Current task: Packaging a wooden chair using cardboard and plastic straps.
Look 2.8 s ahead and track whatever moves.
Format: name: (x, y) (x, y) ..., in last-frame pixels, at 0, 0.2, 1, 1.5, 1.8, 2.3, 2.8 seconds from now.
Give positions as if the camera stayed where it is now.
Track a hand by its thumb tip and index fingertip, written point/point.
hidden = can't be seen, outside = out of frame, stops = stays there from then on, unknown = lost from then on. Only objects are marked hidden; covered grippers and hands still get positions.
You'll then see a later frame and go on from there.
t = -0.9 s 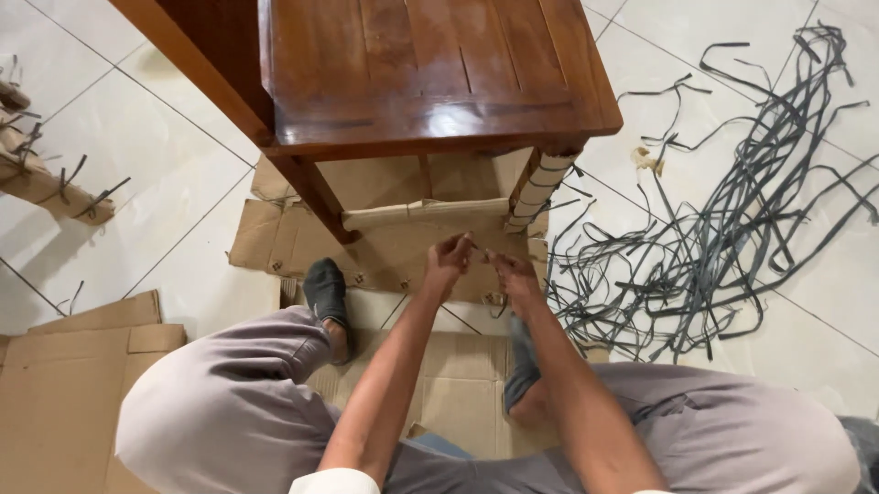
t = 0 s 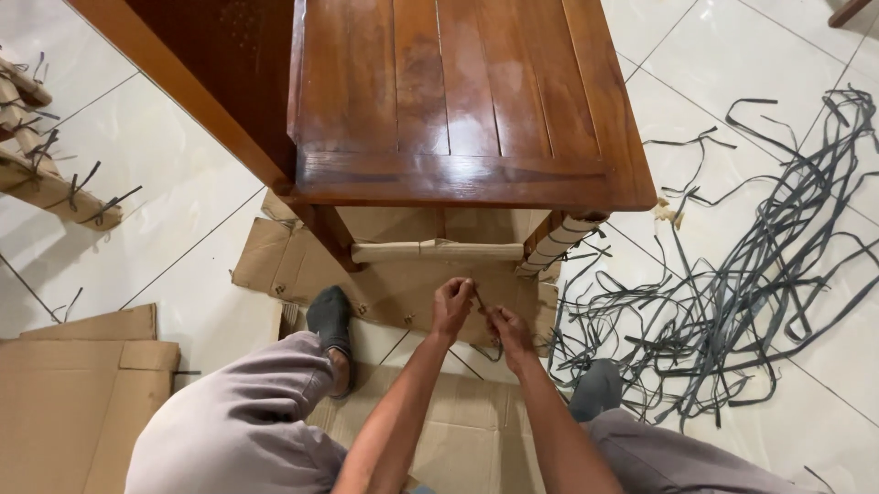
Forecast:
short black plastic strap: (490, 324) (495, 318) (500, 287) (482, 287) (490, 283) (492, 282) (502, 273)
left hand: (469, 279)/(476, 284) (477, 264)/(477, 263) (477, 261)/(477, 246) (484, 261)/(480, 239) (504, 244)/(496, 239) (499, 238)/(487, 231) (500, 237)/(496, 237)
right hand: (490, 307)/(480, 312) (494, 302)/(488, 310) (498, 281)/(493, 285) (503, 259)/(503, 268) (513, 244)/(506, 255) (506, 245)/(498, 255) (506, 284)/(498, 283)

